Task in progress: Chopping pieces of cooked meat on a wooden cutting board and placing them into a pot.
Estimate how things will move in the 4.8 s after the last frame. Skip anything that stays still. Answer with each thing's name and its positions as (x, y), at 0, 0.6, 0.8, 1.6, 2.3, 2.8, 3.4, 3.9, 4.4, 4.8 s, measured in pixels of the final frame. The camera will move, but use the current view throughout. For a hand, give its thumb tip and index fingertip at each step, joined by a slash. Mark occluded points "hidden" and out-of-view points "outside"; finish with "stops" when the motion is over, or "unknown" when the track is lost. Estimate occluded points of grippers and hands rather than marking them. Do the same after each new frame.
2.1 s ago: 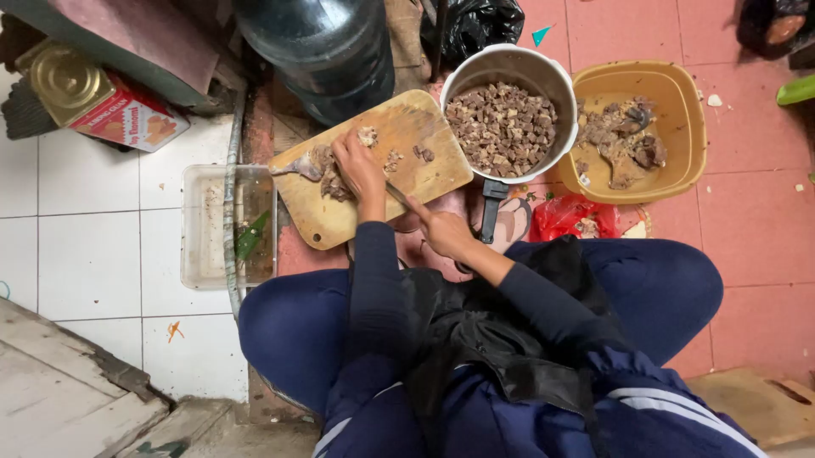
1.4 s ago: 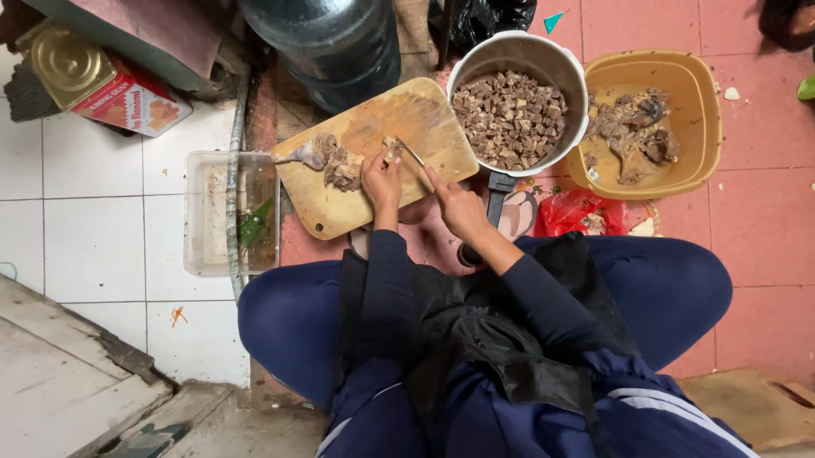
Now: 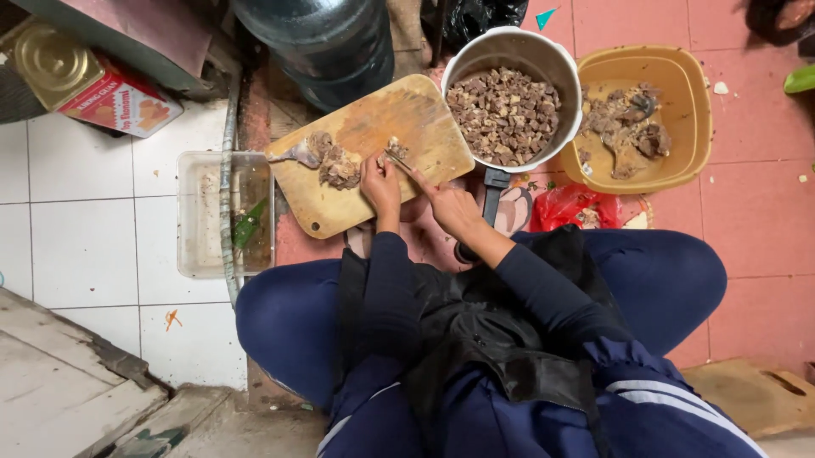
kitchen knife: (407, 170) (402, 167) (430, 155) (414, 160) (394, 144) (409, 165) (430, 149) (410, 169) (411, 174) (439, 152)
pale meat piece: hidden (329, 135) (357, 127) (362, 141) stops
left hand: (389, 164)/(383, 155) (347, 124)/(343, 120) (369, 135)/(371, 121) (400, 154)/(396, 147) (396, 156)/(394, 149) (396, 157)/(392, 153) (399, 158)/(392, 151) (395, 161)/(393, 156) (394, 164)/(392, 160) (389, 159)/(389, 157)
right hand: (435, 194)/(415, 172) (431, 190)/(410, 168) (441, 179)/(433, 150) (438, 191)/(421, 164) (420, 172)/(400, 147) (434, 195)/(414, 165) (455, 185)/(438, 154) (436, 196)/(414, 171) (432, 198)/(414, 172) (458, 185)/(441, 155)

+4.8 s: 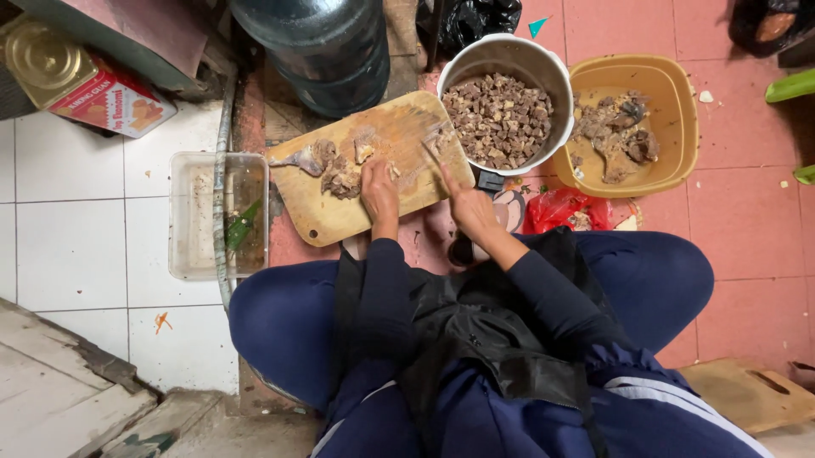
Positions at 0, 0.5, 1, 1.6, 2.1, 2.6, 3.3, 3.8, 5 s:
kitchen knife: (438, 160) (441, 140) (399, 169) (415, 177) (394, 163) (436, 146) (394, 154) (420, 169) (440, 145)
pale meat piece: (365, 148) (378, 158) (385, 157) (387, 159) (384, 164) (390, 159) (387, 160) (392, 161) hidden
left hand: (388, 166)/(388, 164) (387, 162)/(382, 156) (390, 163)/(380, 154) (391, 167)/(389, 158) (392, 171)/(390, 162) (390, 170)/(392, 158) (395, 164)/(397, 157) (390, 166)/(392, 159) (355, 176)/(343, 176)
right hand: (457, 193)/(440, 163) (459, 176)/(445, 145) (426, 195)/(404, 169) (431, 197)/(419, 170) (417, 190)/(399, 164) (450, 176)/(437, 147) (420, 180)/(401, 156) (445, 193)/(427, 169) (443, 170)/(433, 140)

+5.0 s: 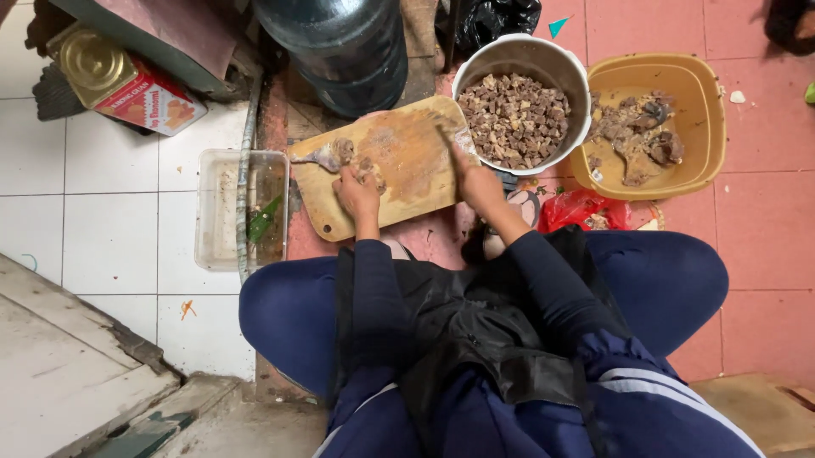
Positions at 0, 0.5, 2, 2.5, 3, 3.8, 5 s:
kitchen knife: (451, 144) (453, 146) (419, 175) (420, 178) (427, 180) (411, 173) (454, 141)
large brown meat chunk: (367, 173) (397, 167) (385, 157) (387, 155) (389, 158) (381, 168) (350, 173)
left hand: (368, 175)/(356, 174) (395, 171)/(388, 144) (391, 160)/(385, 158) (392, 159)/(388, 159) (391, 159)/(388, 158) (384, 164)/(382, 165) (418, 167)/(414, 149)
right hand: (453, 169)/(444, 139) (464, 181)/(465, 159) (437, 196)/(446, 194) (434, 197)/(446, 198) (442, 203)/(454, 204) (429, 190)/(440, 195) (468, 175)/(470, 167)

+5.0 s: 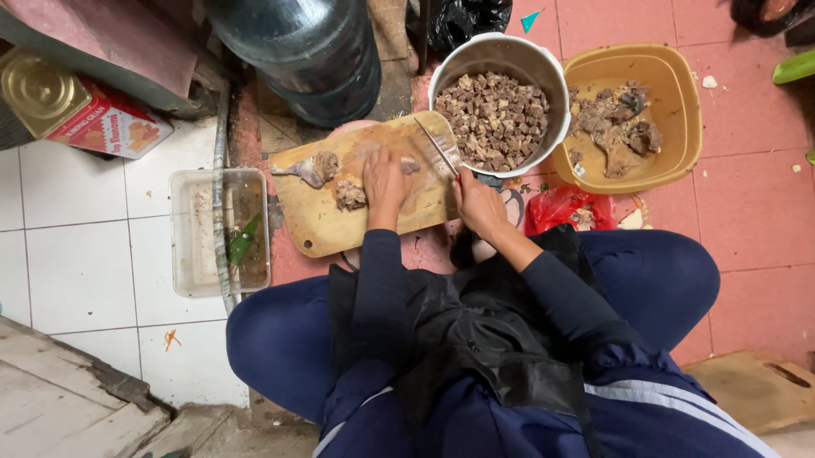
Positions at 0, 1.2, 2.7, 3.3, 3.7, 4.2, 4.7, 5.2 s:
kitchen knife: (439, 150) (411, 173) (457, 143) (406, 163) (395, 169) (377, 158) (413, 163) (418, 161)
wooden cutting board: (369, 183) (369, 183) (351, 188) (316, 176) stops
thick brown meat slice: (405, 165) (398, 166) (397, 169) (374, 162) (372, 159) (374, 161) (397, 157) (399, 157)
left hand: (405, 175)/(400, 157) (398, 171)/(387, 152) (392, 171)/(377, 158) (374, 167)/(358, 156) (383, 167)/(364, 155) (384, 165)/(366, 155) (408, 161)/(391, 147) (410, 160)/(394, 144)
right hand: (456, 184)/(457, 175) (442, 203)/(420, 179) (456, 192)/(464, 152) (427, 192)/(417, 168) (430, 193)/(410, 173) (414, 186)/(392, 162) (447, 195)/(425, 168) (447, 199)/(429, 170)

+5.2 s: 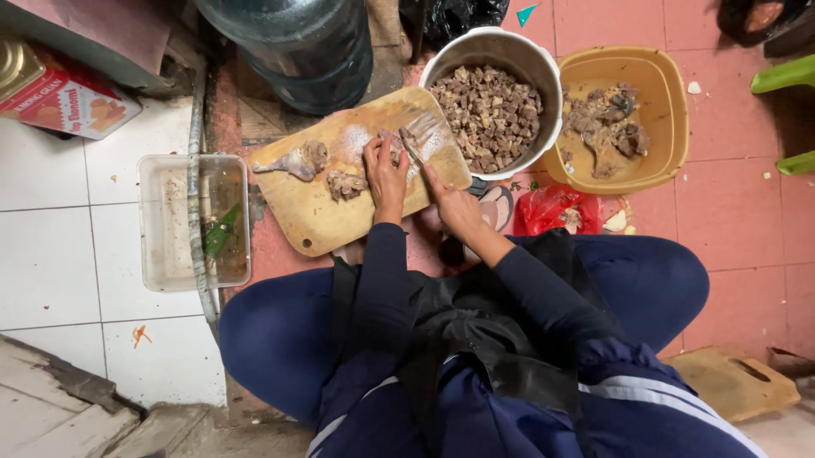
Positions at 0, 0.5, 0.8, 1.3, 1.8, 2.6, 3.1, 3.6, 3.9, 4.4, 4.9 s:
kitchen knife: (416, 155) (440, 154) (416, 153) (415, 154) (399, 150) (462, 142) (421, 162) (405, 150) (422, 165) (411, 174) (417, 177)
left hand: (406, 153)/(390, 137) (400, 156)/(385, 138) (387, 153)/(384, 137) (401, 160)/(386, 155) (398, 163)/(391, 152) (428, 147)/(431, 123) (400, 157)/(399, 148) (400, 149)/(398, 152) (399, 156)/(396, 153) (391, 161)/(393, 157) (392, 162)/(393, 157)
right hand: (445, 195)/(427, 165) (455, 187)/(449, 163) (438, 193)/(426, 167) (436, 202)/(425, 172) (428, 187)/(408, 159) (471, 188)/(472, 158) (454, 198)/(433, 171) (437, 186)/(417, 160) (444, 200)/(433, 172) (442, 200)/(420, 177) (430, 204)/(423, 178)

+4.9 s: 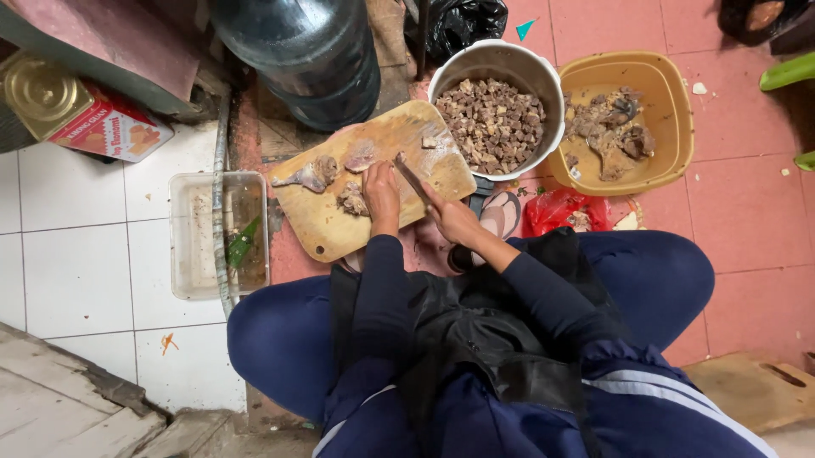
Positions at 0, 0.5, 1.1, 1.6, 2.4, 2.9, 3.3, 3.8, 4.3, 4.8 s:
kitchen knife: (415, 183) (403, 176) (408, 181) (392, 163) (437, 167) (411, 183) (395, 172) (434, 181) (431, 154) (437, 153)
left hand: (392, 170)/(393, 165) (386, 185)/(378, 176) (394, 171)/(390, 166) (395, 169)/(392, 166) (401, 173)/(392, 170) (391, 171)/(389, 164) (390, 171)/(389, 166) (393, 172)/(389, 165) (395, 176)/(392, 172) (373, 171)/(374, 164)
right hand: (429, 209)/(422, 184) (428, 205)/(414, 179) (440, 209)/(420, 189) (424, 195)/(402, 170) (454, 204)/(445, 175) (446, 209)/(424, 189) (430, 202)/(408, 181) (448, 208)/(441, 181) (451, 194)/(442, 164) (442, 185)/(440, 159)

